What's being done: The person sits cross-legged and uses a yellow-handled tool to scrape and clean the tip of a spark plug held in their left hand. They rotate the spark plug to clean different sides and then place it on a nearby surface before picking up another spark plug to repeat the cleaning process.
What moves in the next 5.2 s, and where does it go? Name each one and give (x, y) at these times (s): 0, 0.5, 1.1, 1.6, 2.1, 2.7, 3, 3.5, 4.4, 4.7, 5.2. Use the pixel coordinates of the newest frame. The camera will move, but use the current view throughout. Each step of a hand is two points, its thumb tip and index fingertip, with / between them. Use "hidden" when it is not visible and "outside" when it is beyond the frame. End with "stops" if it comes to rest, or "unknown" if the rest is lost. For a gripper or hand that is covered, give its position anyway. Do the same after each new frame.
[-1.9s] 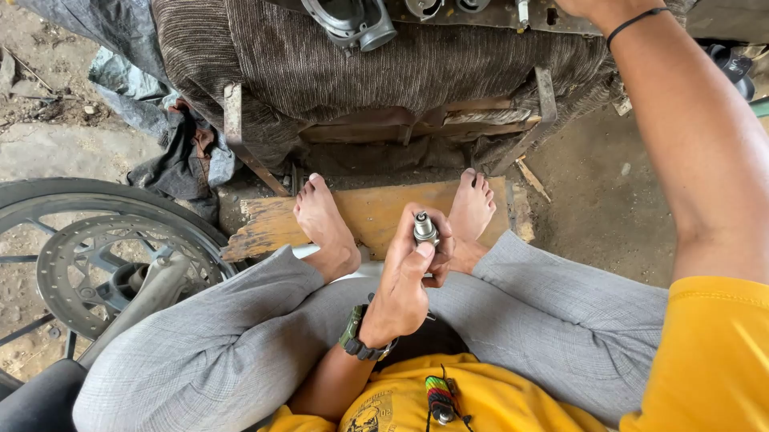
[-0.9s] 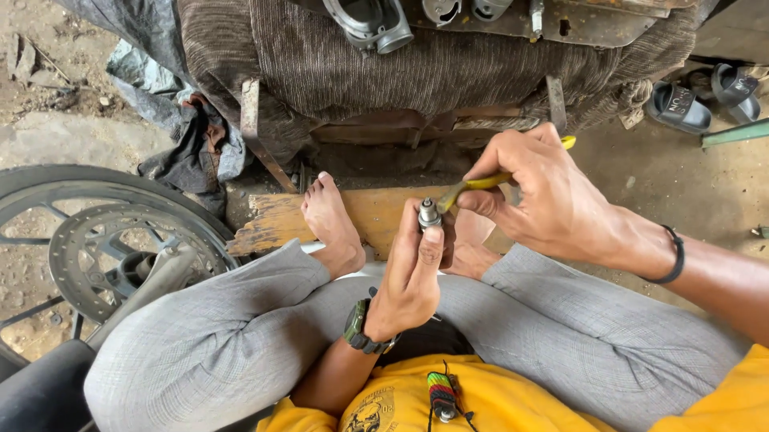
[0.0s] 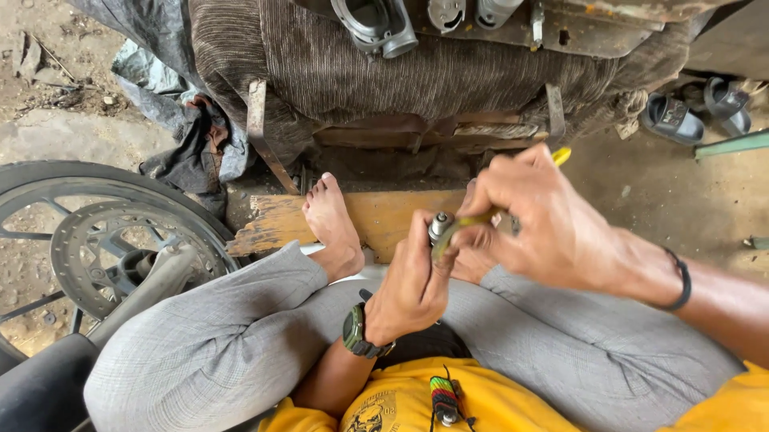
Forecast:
metal spark plug: (440, 227) (438, 233) (435, 234) (428, 234) (421, 232) (419, 236) (415, 234) (420, 234) (412, 228) stops
yellow-handled wire brush: (490, 212) (494, 213) (489, 214) (487, 216) (491, 202) (492, 209) (479, 215) (479, 220) (488, 193) (480, 206) (481, 207)
left hand: (452, 247)/(448, 239) (451, 250)/(447, 241) (445, 247)/(446, 236) (441, 250)/(441, 240) (438, 246)/(437, 236) (438, 252)/(437, 238) (430, 247)/(430, 234) (435, 249)/(435, 240) (432, 245)/(426, 239) (431, 247)/(435, 232) (434, 247)/(435, 234)
right hand: (454, 238)/(477, 230) (457, 239)/(484, 225) (460, 229)/(475, 226) (449, 238)/(470, 220) (449, 228)/(470, 208) (443, 240)/(469, 220) (433, 239)/(461, 216) (435, 239)/(463, 222) (438, 229)/(460, 212) (437, 232)/(462, 216) (433, 242)/(461, 221)

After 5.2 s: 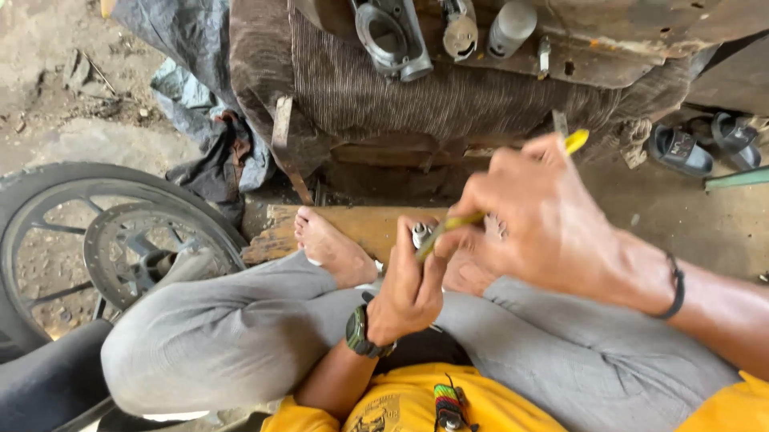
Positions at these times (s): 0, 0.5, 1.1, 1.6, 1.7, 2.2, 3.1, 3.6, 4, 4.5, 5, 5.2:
metal spark plug: (421, 235) (420, 240) (422, 236) (423, 241) (421, 247) (416, 249) (412, 235) (417, 237) (421, 243) (420, 250) stops
yellow-handled wire brush: (483, 214) (480, 226) (480, 222) (489, 218) (489, 222) (482, 228) (484, 205) (485, 205) (477, 223) (478, 216) (475, 231) (477, 227)
left hand: (439, 251)/(440, 240) (437, 251)/(443, 248) (438, 255)/(419, 228) (444, 252)/(444, 248) (447, 255)/(444, 247) (434, 250)/(431, 243) (431, 244)/(429, 239) (436, 246)/(431, 239) (440, 253)/(436, 247) (442, 256)/(428, 263) stops

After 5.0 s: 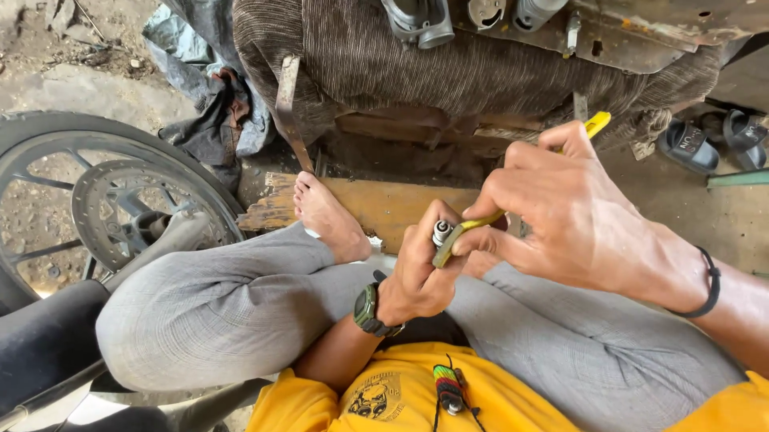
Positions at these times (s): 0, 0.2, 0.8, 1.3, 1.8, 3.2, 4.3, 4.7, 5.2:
metal spark plug: (441, 233) (441, 231) (440, 225) (442, 220) (445, 227) (447, 222) (434, 215) stops
yellow-handled wire brush: (501, 211) (503, 207) (505, 200) (506, 198) (510, 198) (523, 163) (536, 155) (519, 176) (504, 206)
left hand: (464, 240)/(448, 246) (462, 239)/(450, 243) (463, 233)/(454, 239) (462, 229)/(453, 228) (464, 231)/(456, 229) (465, 230)/(458, 239) (438, 223)/(458, 227) (459, 233)/(442, 232) (459, 231)/(445, 231)
right hand: (457, 236)/(485, 213) (458, 232)/(487, 214) (460, 226)/(487, 207) (459, 226)/(485, 202) (465, 224)/(489, 206) (467, 198)/(492, 184) (492, 172)/(497, 161) (484, 194)/(477, 181) (461, 222)/(459, 197)

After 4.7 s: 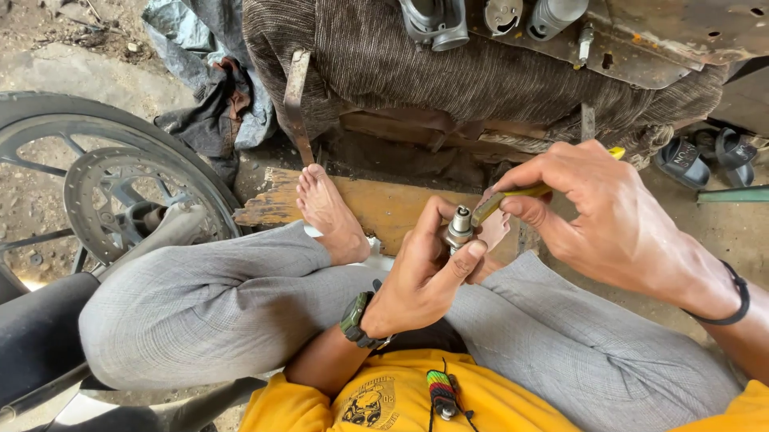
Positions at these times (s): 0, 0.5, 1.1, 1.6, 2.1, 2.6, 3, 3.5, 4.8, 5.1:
yellow-handled wire brush: (542, 187) (526, 218) (545, 196) (545, 195) (531, 227) (532, 206) (532, 205) (530, 224) (535, 219) (539, 217)
left hand: (481, 243)/(460, 240) (476, 240)/(461, 239) (463, 233)/(457, 239) (481, 248)/(472, 241) (480, 238)/(466, 232) (478, 234)/(461, 233) (476, 228)/(461, 231) (474, 230)/(463, 220) stops
right hand: (505, 204)/(497, 191) (482, 232)/(479, 206) (496, 206)/(487, 189) (494, 203)/(492, 184) (483, 234)/(491, 214) (489, 217)/(493, 201) (488, 216)/(494, 197) (480, 229)/(492, 210) stops

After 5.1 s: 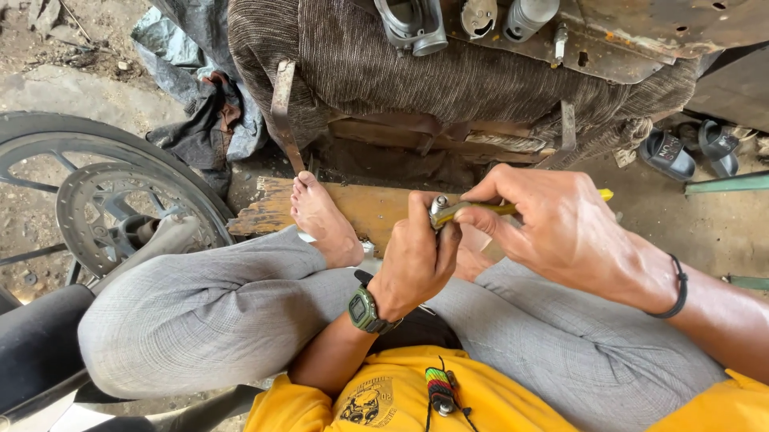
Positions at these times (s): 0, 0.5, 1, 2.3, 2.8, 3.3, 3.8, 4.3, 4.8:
metal spark plug: (439, 210) (433, 210) (435, 208) (451, 226) (451, 227) (451, 219) (466, 223) stops
yellow-handled wire brush: (514, 208) (518, 198) (521, 196) (506, 182) (524, 158) (509, 180) (534, 173) (535, 164) (562, 123)
left hand: (455, 225)/(445, 212) (452, 222)/(439, 213) (452, 221)/(442, 211) (467, 230)/(455, 237) (467, 235)/(453, 243) (467, 231)/(449, 234) (471, 234)/(471, 218) (475, 238)/(470, 215) (476, 240)/(471, 216)
right hand: (463, 219)/(472, 203) (465, 212)/(476, 196) (466, 210)/(480, 194) (467, 207)/(477, 197) (477, 190)/(487, 179) (476, 208)/(485, 197) (484, 187)/(515, 200) (487, 179)/(529, 196) (496, 153)/(543, 173)

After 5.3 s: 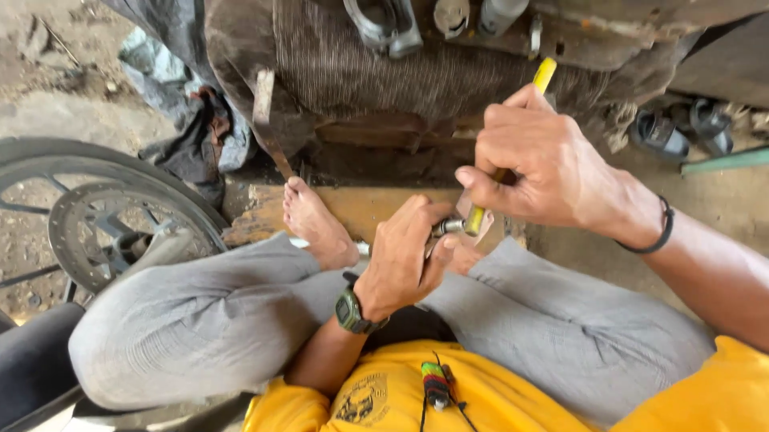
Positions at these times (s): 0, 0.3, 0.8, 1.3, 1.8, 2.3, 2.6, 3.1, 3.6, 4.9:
metal spark plug: (446, 228) (446, 228) (440, 223) (424, 197) (437, 207) (425, 212) (429, 218) (429, 230) (431, 229) (424, 206)
yellow-handled wire brush: (507, 150) (520, 115) (511, 150) (507, 172) (500, 195) (492, 191) (490, 196) (477, 178) (478, 180) (488, 206)
left hand: (449, 238)/(451, 214) (446, 237)/(452, 217) (439, 233)/(443, 225) (426, 210)/(441, 215) (440, 222)/(448, 222) (431, 219)/(437, 233) (433, 224)/(439, 237) (431, 238)/(439, 253) (433, 239)/(440, 251) (438, 222)/(431, 203)
right hand: (464, 165)/(505, 181) (460, 148)/(507, 161) (465, 155)/(501, 170) (465, 187)/(475, 178) (457, 208)/(473, 198) (451, 211)/(465, 194) (450, 218)/(463, 201) (455, 202)/(456, 194) (451, 213)/(454, 199) (441, 221)/(459, 201)

